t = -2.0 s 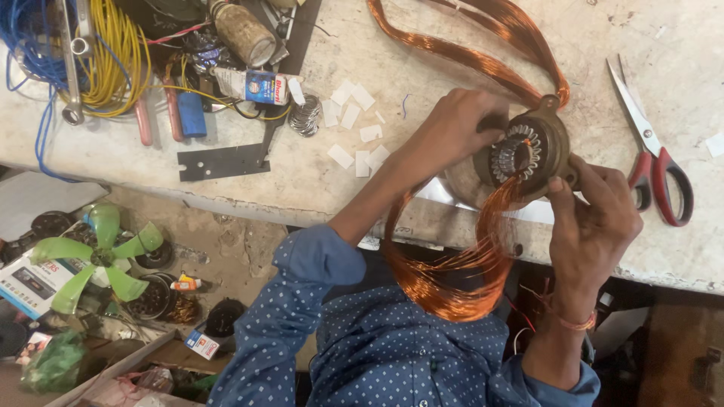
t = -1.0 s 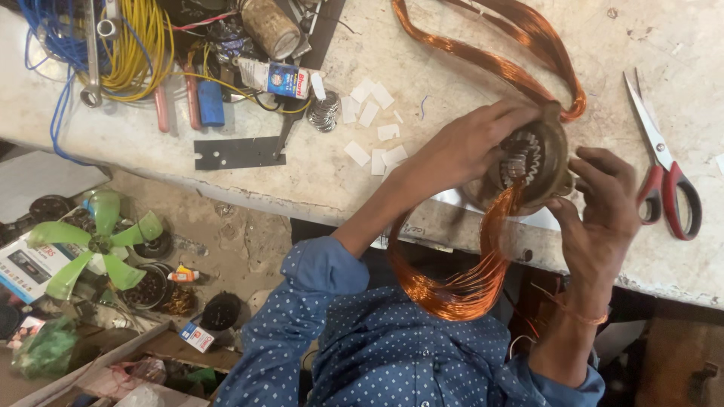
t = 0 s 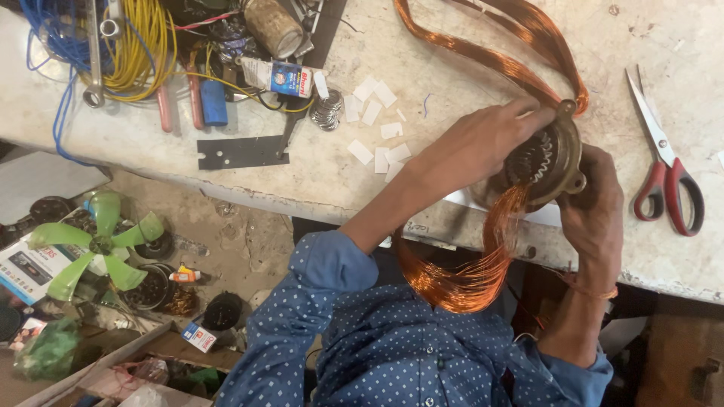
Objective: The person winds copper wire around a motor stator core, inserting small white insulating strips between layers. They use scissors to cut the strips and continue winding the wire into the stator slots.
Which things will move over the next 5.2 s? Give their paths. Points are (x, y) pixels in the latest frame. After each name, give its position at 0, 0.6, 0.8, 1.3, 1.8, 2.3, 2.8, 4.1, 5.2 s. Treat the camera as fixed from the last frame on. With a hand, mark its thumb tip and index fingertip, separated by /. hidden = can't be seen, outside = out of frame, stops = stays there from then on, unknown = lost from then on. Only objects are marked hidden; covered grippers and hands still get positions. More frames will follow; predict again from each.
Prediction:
copper wire coil: (457, 267) (461, 268) (452, 234) (452, 237) (439, 236) (433, 227) (409, 140) (407, 136) (395, 169)
left hand: (491, 149)/(548, 108) (561, 214)/(538, 180) (547, 243)/(514, 168) (519, 216)/(496, 174) (503, 193)/(497, 201) (495, 181)/(496, 189) (433, 177)/(432, 171) (377, 167)/(366, 120) (468, 144)/(492, 123)
right hand: (547, 180)/(567, 151) (551, 179)/(546, 169) (563, 182)/(552, 159) (553, 181)/(545, 160) (552, 183)/(544, 163) (544, 178)/(543, 160) (549, 179)/(552, 162) (550, 177)/(553, 159) (544, 180)/(543, 162)

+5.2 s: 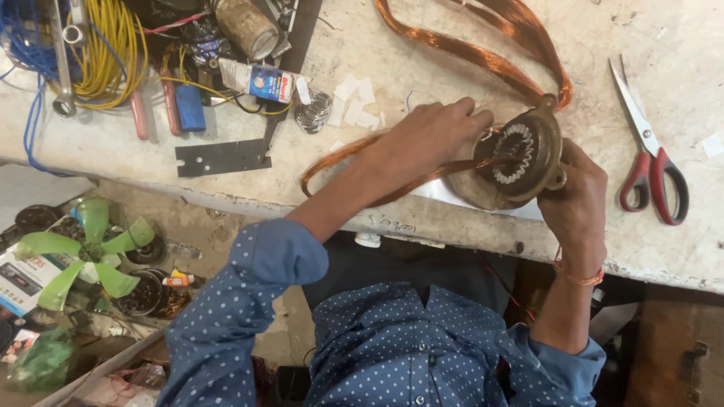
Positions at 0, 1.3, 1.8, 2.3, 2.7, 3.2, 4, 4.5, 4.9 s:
round metal motor stator: (523, 154) (493, 167) (524, 161) (517, 160) (524, 159) (532, 160) stops
left hand: (455, 140)/(478, 118) (457, 170)/(484, 144) (480, 168)/(493, 154) (476, 164)/(493, 146) (475, 173)/(493, 138) (472, 180)/(494, 154) (471, 185)/(491, 159) stops
right hand: (532, 174)/(530, 156) (512, 179)/(506, 154) (523, 176)/(531, 153) (518, 179)/(523, 156) (525, 176)/(543, 142) (525, 176)/(547, 141) stops

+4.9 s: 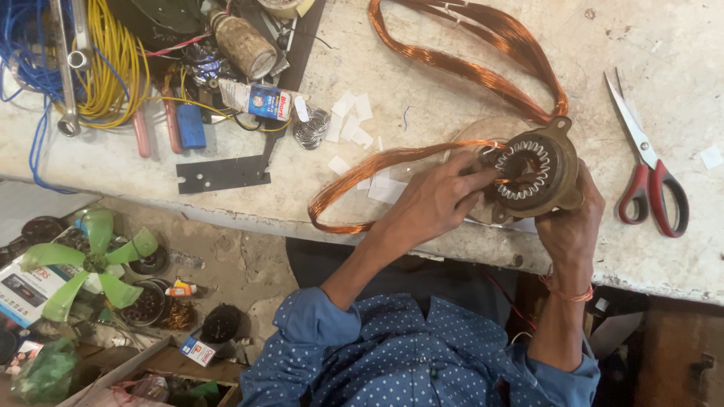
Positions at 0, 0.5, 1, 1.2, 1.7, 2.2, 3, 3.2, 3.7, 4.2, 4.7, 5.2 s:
left hand: (474, 196)/(494, 173) (474, 199)/(493, 177) (476, 200)/(493, 172) (477, 199)/(493, 173) (491, 193)/(496, 172) (498, 185)/(499, 166) (498, 186)/(499, 165) (492, 187)/(494, 171) (495, 184)/(496, 169) (500, 180)/(500, 169) (497, 186)/(494, 169) (498, 187)/(498, 167)
right hand: (523, 185)/(550, 151) (527, 186)/(545, 158) (526, 186)/(545, 159) (527, 185)/(549, 156) (523, 183)/(549, 153) (534, 184)/(550, 156) (535, 190)/(539, 162) (535, 194)/(535, 163) (548, 193)/(534, 157) (542, 193)/(540, 162) (544, 190)/(542, 165) (538, 189)/(543, 167)

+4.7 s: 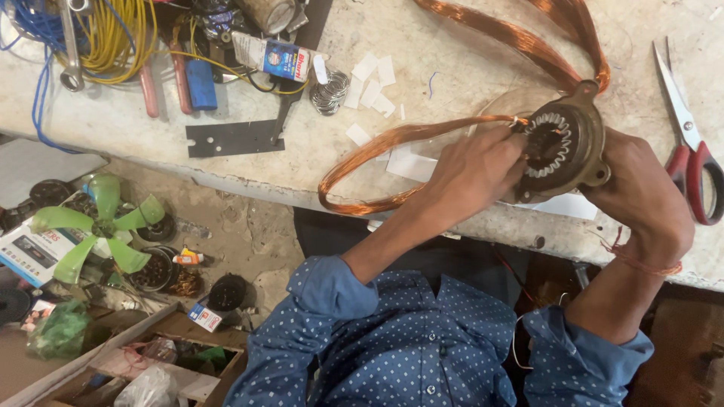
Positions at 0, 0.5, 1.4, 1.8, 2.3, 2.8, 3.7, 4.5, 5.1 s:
round metal motor stator: (559, 145) (557, 146) (551, 148) (560, 147) (557, 147) (558, 148) (553, 153) (530, 155) (538, 155)
copper wire coil: (403, 161) (401, 159) (398, 156) (403, 156) (400, 154) (400, 155) (397, 163) (389, 168) (391, 160)
left hand: (521, 165)/(520, 146) (522, 166)/(523, 144) (520, 169)/(513, 146) (523, 167)/(520, 145) (521, 162)/(518, 146) (514, 172)/(516, 156) (511, 178)/(511, 169) (500, 177)/(501, 164) (494, 175)/(503, 171)
right hand: (569, 171)/(569, 144) (563, 169)/(571, 147) (558, 176)/(563, 147) (568, 172)/(576, 156) (571, 174)/(575, 157) (568, 170)/(574, 154) (562, 174)/(565, 156) (545, 177)/(546, 151) (544, 181)/(546, 155)

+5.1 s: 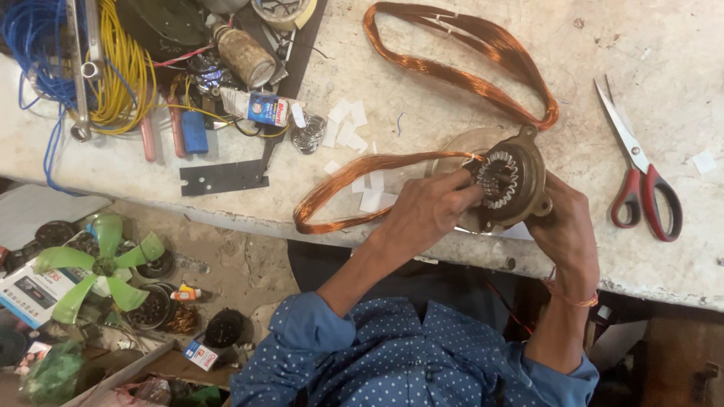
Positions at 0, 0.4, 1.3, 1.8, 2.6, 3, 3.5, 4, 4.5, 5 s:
left hand: (467, 201)/(474, 196) (462, 206)/(472, 196) (467, 201)/(474, 196) (476, 205)/(477, 193) (479, 221)/(478, 199) (482, 224)/(479, 188) (478, 225)/(478, 190) (477, 224)/(476, 188) (476, 223)/(476, 188) (469, 212)/(483, 195)

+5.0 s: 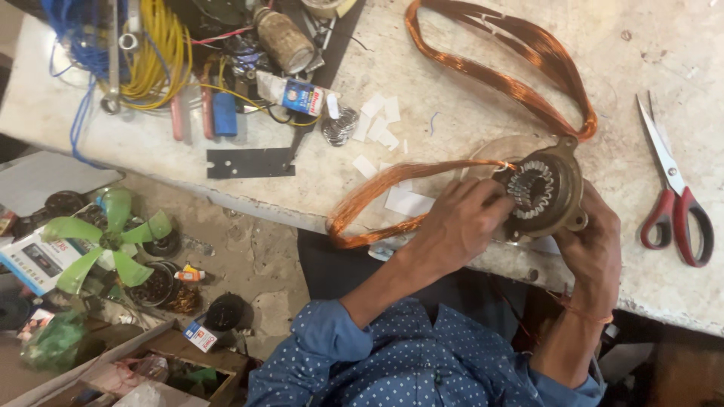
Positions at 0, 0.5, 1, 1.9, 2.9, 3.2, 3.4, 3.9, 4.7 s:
small white insulating strip: hidden hidden (387, 132) (399, 113) (505, 199) (507, 204) (510, 209) hidden hidden
left hand: (491, 220)/(507, 203) (380, 139)/(391, 122) (382, 145)/(389, 122) (397, 103)/(396, 100) (500, 207)/(510, 187) (482, 212)/(509, 191) (484, 214)/(508, 197) (493, 208)/(505, 194) (498, 207)/(504, 198)

